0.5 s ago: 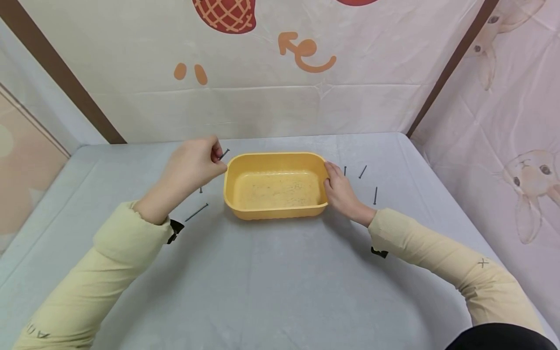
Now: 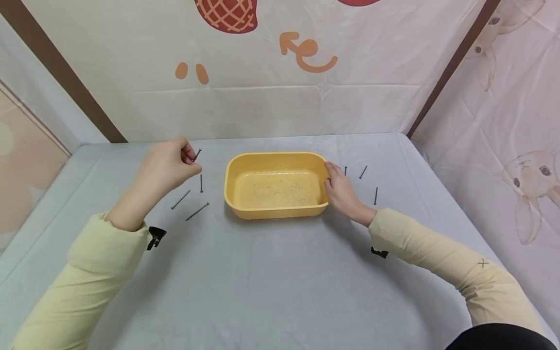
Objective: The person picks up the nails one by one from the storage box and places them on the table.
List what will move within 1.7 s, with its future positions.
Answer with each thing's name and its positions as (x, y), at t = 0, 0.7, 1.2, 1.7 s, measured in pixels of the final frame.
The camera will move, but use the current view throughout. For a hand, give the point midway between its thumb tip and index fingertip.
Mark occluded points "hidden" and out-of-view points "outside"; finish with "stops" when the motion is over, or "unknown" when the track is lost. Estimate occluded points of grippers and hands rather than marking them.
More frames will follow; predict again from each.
black nail: (195, 157) (164, 175) (158, 187) (156, 198)
left hand: (183, 166) (155, 178) (149, 187) (147, 199)

